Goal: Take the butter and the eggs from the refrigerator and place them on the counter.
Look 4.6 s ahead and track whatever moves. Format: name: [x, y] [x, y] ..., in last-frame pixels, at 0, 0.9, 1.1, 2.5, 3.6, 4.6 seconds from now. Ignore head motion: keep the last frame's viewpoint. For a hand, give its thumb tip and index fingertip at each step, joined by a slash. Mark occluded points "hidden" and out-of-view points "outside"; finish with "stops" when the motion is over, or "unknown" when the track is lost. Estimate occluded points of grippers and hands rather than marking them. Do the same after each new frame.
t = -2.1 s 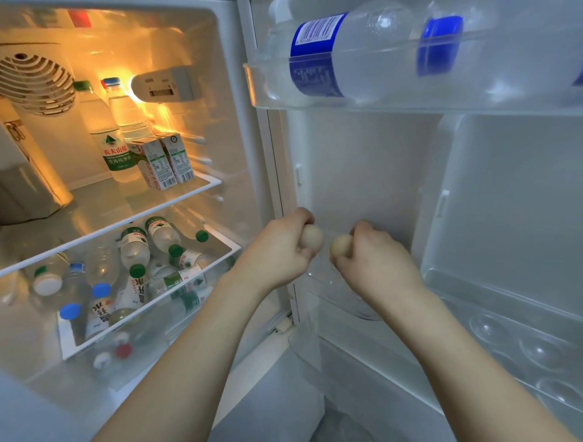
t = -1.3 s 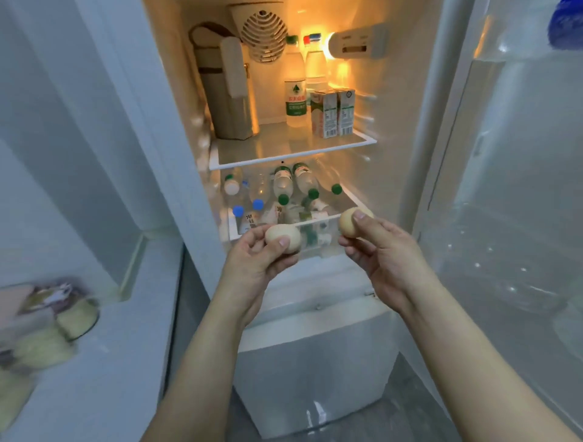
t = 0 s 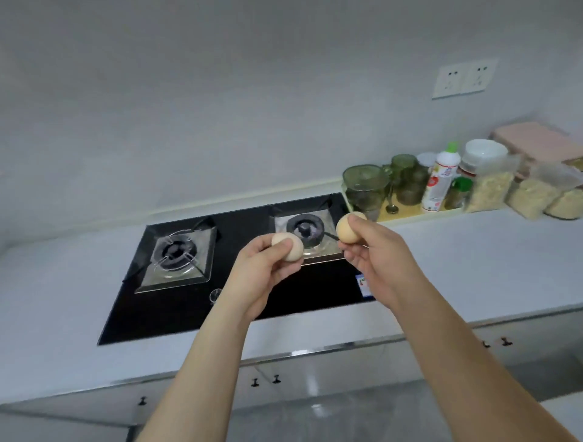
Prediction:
pale egg: [288, 246] outside outside outside outside outside
tan egg: [351, 228] outside outside outside outside outside
left hand: [289, 244]/[291, 241] outside outside outside outside outside
right hand: [350, 217]/[342, 220] outside outside outside outside outside

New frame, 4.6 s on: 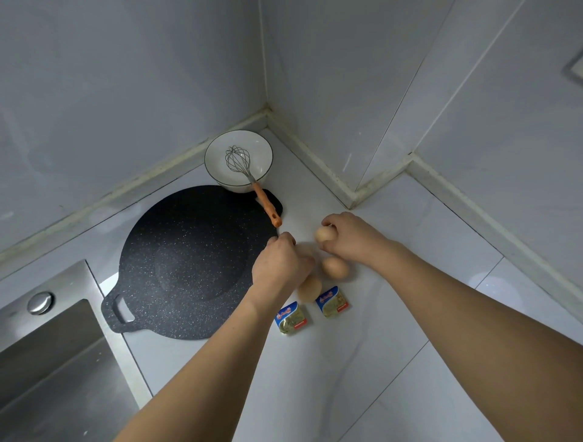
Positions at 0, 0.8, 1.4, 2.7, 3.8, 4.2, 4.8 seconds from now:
left hand: [304, 253]/[293, 242] [297, 252]/[280, 245] [302, 304]/[288, 289] outside unknown
right hand: [318, 244]/[322, 220] [336, 248]/[350, 212] [368, 323]/[394, 267] outside unknown

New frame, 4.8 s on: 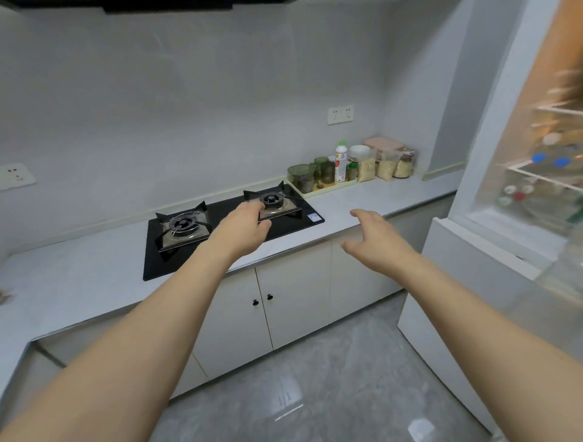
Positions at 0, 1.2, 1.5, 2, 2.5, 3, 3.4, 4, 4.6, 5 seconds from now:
white refrigerator door: [556, 305] [556, 305] [556, 305] outside outside outside outside outside outside outside
left hand: [267, 220]/[262, 205] [515, 287]/[486, 240] outside outside outside outside/[582, 157] [500, 165]/[485, 123] [454, 135]/[440, 103] [457, 114]/[440, 93] [474, 98]/[449, 86]
right hand: [344, 240]/[352, 207] outside unknown

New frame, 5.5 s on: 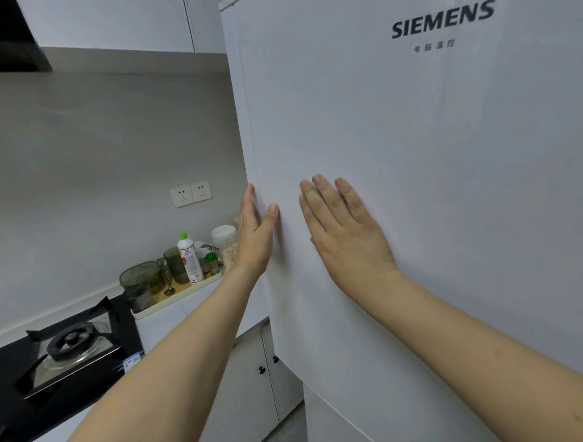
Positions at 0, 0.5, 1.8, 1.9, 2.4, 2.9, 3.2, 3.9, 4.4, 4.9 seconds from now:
white refrigerator door: [414, 214] [432, 195] [223, 325] [223, 325] hidden hidden hidden hidden hidden hidden
left hand: [277, 203]/[252, 185] [309, 188]/[287, 176] [68, 352]/[48, 331] [14, 387]/outside outside unknown
right hand: [318, 227]/[308, 182] [346, 222]/[329, 182] [131, 350]/[119, 299] [85, 375]/[72, 321] outside unknown

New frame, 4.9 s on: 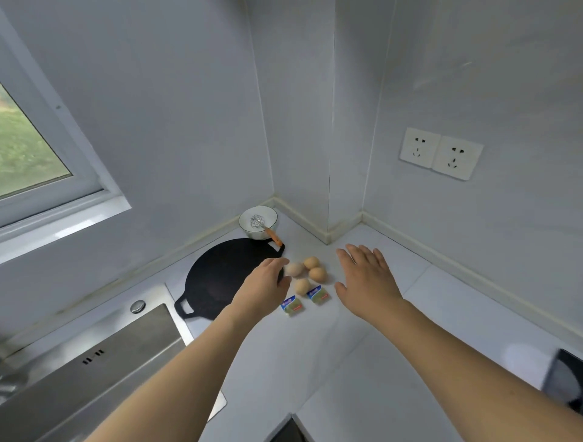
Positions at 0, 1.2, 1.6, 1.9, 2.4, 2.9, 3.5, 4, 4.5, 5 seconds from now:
light brown egg: [302, 286] [303, 283] [303, 282] [324, 276] [409, 306] [450, 322] [487, 321] [510, 317] [527, 318] [534, 320]
brown egg: [318, 274] [315, 273] [326, 271] [368, 282] [467, 339] [520, 363] [555, 349] [548, 332] [554, 333] [556, 333]
left hand: [288, 273]/[288, 256] [300, 279]/[296, 286] [304, 279]/[297, 282] [326, 273]/[319, 282] [413, 307]/[406, 307] [457, 322]/[448, 322] [492, 319]/[482, 321] [519, 318]/[506, 320] [535, 318]/[523, 320] [541, 321]/[529, 321]
right hand: [336, 276]/[338, 243] [313, 273]/[319, 266] [322, 271]/[331, 271] [364, 280]/[371, 287] [465, 336]/[473, 354] [514, 351]/[519, 367] [555, 344]/[550, 359] [551, 333]/[556, 347] [551, 324]/[552, 334] [561, 328]/[551, 335]

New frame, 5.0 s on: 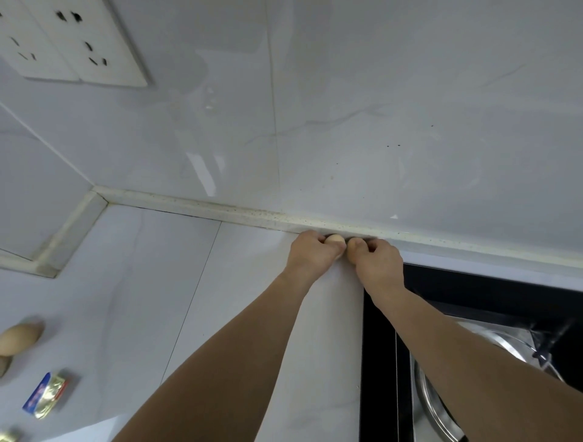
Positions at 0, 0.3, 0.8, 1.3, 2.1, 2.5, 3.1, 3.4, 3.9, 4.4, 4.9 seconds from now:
pale egg: [3, 365] [3, 365] [3, 365] [3, 365] [3, 367] [34, 353] [80, 331] [179, 312] [296, 287] [319, 272] [321, 270]
tan egg: [19, 339] [19, 339] [19, 339] [19, 339] [18, 341] [44, 328] [155, 308] [269, 306] [350, 287] [355, 275] [355, 277]
left hand: [341, 242]/[332, 248] [341, 243]/[334, 248] [303, 231]/[289, 228] [99, 287]/[99, 270] outside outside [37, 358]/[32, 348] [158, 329]/[150, 333] [296, 300]/[284, 297] [324, 281]/[314, 279] [330, 277]/[322, 278]
right hand: [358, 240]/[354, 250] [359, 241]/[355, 253] [354, 242]/[365, 226] [168, 290]/[179, 254] outside [17, 342]/[24, 321] [123, 326]/[146, 315] [255, 314]/[267, 323] [340, 293]/[353, 291] [349, 278]/[362, 279] [346, 277]/[360, 277]

